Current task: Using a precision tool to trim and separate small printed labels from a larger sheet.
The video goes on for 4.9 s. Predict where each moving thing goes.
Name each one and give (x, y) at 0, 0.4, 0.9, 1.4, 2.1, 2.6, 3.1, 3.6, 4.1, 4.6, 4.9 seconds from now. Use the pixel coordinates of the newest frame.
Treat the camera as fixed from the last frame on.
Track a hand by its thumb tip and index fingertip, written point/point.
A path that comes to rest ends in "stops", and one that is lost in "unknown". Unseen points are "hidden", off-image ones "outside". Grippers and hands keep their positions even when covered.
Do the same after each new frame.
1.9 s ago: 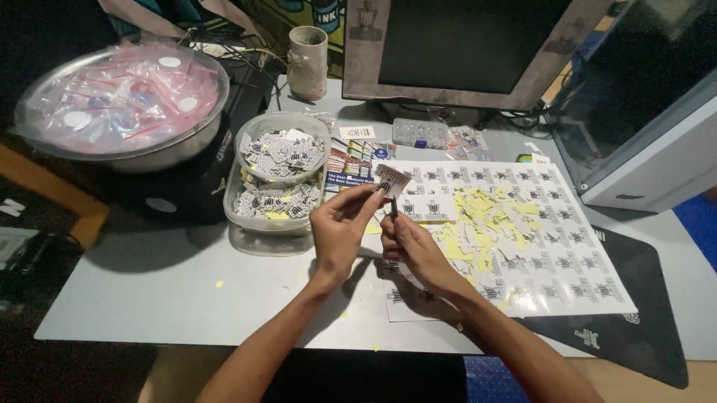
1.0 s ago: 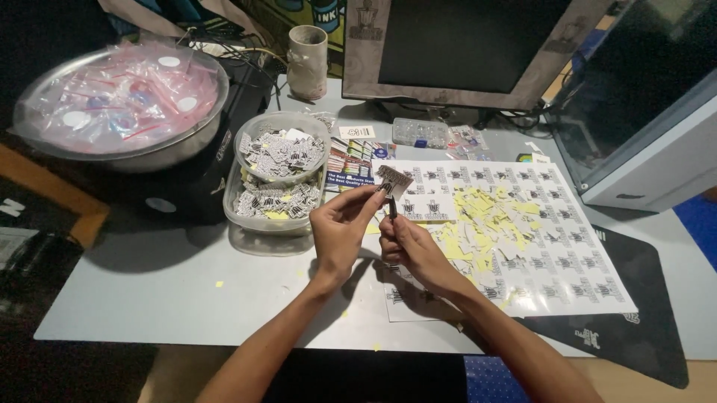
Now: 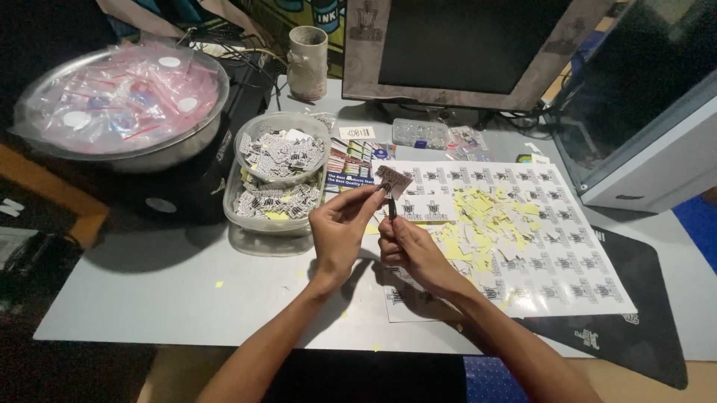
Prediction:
left hand: (382, 196)/(377, 187) (385, 197)/(381, 188) (388, 198)/(384, 190) (392, 201)/(388, 191) (388, 202)/(386, 194) (391, 202)/(389, 196) (391, 203)/(389, 196) (390, 202)/(386, 197) (378, 198)/(377, 191) stops
right hand: (396, 218)/(385, 237) (400, 216)/(388, 235) (403, 214)/(391, 233) (405, 213)/(391, 233) (400, 215)/(390, 234) (402, 214)/(392, 231) (402, 215)/(392, 232) (400, 218)/(376, 216) (396, 219)/(378, 235) stops

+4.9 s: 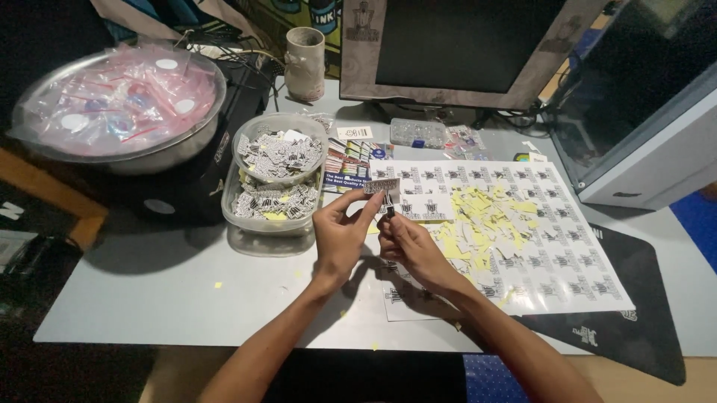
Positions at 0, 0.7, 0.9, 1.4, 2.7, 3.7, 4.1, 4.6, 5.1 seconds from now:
small black-and-white printed label: (382, 189) (385, 191) (386, 193) (383, 192) (378, 187) (407, 221) (389, 195) (388, 199) (392, 204)
small black snips with red handles: (390, 210) (392, 210) (393, 211) (393, 211) (391, 206) (439, 202) (403, 203) stops
left hand: (375, 197)/(374, 189) (380, 200)/(376, 187) (378, 200)/(376, 189) (378, 201)/(373, 190) (373, 197)/(366, 185) (410, 215)/(406, 202) (379, 195)/(377, 185) (382, 197)/(380, 187) (387, 200)/(386, 192)
right hand: (393, 220)/(376, 232) (394, 219)/(373, 229) (394, 219)/(373, 226) (395, 219)/(373, 225) (394, 216)/(375, 229) (414, 201)/(406, 196) (410, 211)/(384, 215) (404, 214)/(380, 224) (403, 216)/(381, 228)

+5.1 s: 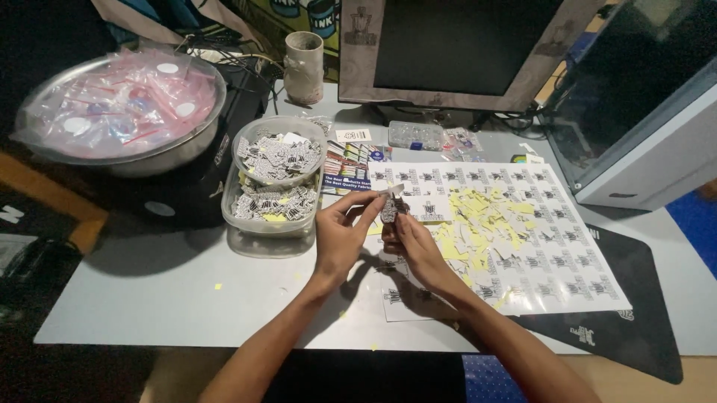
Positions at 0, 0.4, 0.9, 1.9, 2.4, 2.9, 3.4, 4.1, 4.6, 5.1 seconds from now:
small black-and-white printed label: (390, 205) (392, 211) (391, 212) (392, 212) (389, 209) (382, 206) (386, 207) (371, 193) (376, 202) (374, 198)
small black snips with red handles: (399, 208) (401, 208) (400, 209) (400, 207) (424, 204) (420, 207) (411, 211) (387, 210) stops
left hand: (385, 201)/(384, 193) (389, 206)/(388, 197) (388, 208)/(386, 199) (390, 207)/(387, 199) (382, 198)/(386, 194) (344, 182)/(365, 210) (386, 202)/(387, 191) (372, 197)/(365, 184) (380, 200)/(370, 188) (378, 196)/(367, 188)
right hand: (401, 217)/(380, 229) (404, 220)/(381, 221) (403, 219)/(383, 225) (405, 220)/(386, 225) (399, 213)/(393, 207) (391, 218)/(389, 221) (382, 226)/(383, 225) (391, 219)/(369, 214) (391, 222)/(372, 235) (390, 219)/(378, 236)

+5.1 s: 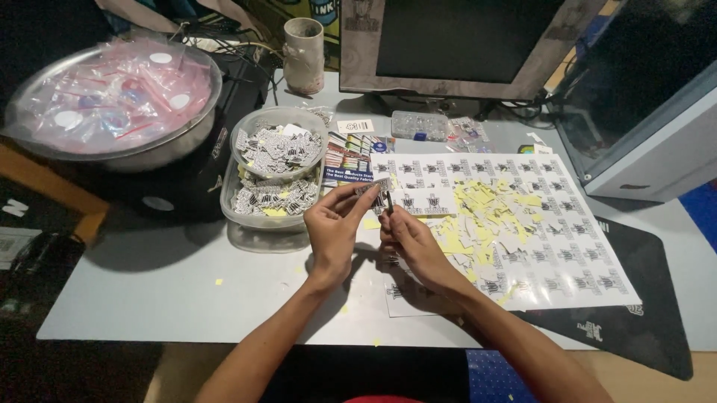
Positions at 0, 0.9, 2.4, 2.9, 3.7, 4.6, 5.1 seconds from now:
small black-and-white printed label: (376, 193) (378, 192) (398, 210) (393, 209) stops
small black snips with red handles: (389, 206) (389, 206) (410, 198) (399, 204) stops
left hand: (380, 190)/(369, 182) (381, 191)/(371, 182) (391, 196)/(387, 184) (389, 197)/(390, 185) (391, 197)/(391, 187) (394, 203)/(393, 190) (392, 199)/(385, 182)
right hand: (393, 214)/(380, 231) (393, 213)/(381, 230) (417, 203)/(389, 199) (404, 212)/(374, 210) (407, 211)/(379, 215) (408, 214)/(382, 213) (402, 214)/(375, 215)

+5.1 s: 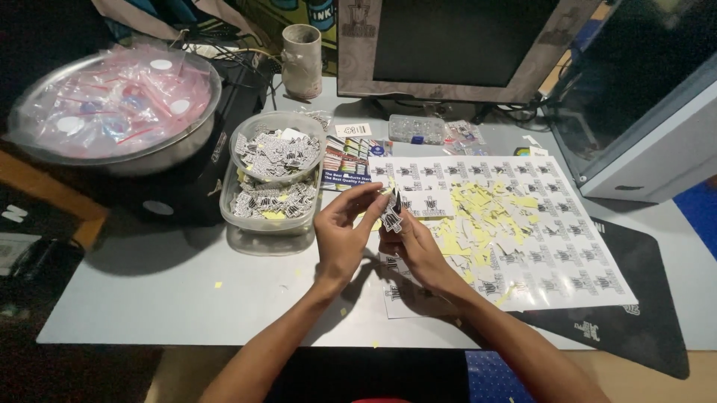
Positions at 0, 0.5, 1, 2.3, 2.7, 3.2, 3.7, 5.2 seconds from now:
small black-and-white printed label: (390, 214) (382, 206) (382, 198) (387, 203) (385, 201) (385, 202) (391, 209) (382, 200)
right hand: (400, 216)/(373, 217) (400, 217)/(375, 220) (404, 211)/(389, 229) (405, 216)/(379, 216) (404, 213)/(383, 227) (404, 214)/(390, 231) (405, 215)/(379, 223) (401, 215)/(385, 233)

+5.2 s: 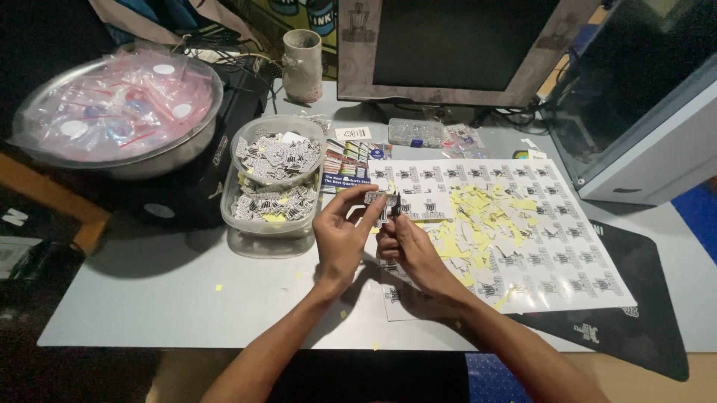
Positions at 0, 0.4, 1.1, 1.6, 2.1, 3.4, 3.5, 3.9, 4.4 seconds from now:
small black-and-white printed label: (381, 203) (378, 199) (378, 198) (395, 215) (395, 216) (380, 204) (380, 203) (385, 207) (393, 214)
left hand: (386, 202)/(377, 186) (384, 199)/(373, 185) (381, 198)/(372, 181) (397, 208)/(389, 196) (395, 208)/(388, 196) (384, 200)/(377, 184) (384, 200)/(377, 184) (386, 202)/(381, 189) (395, 206)/(388, 195)

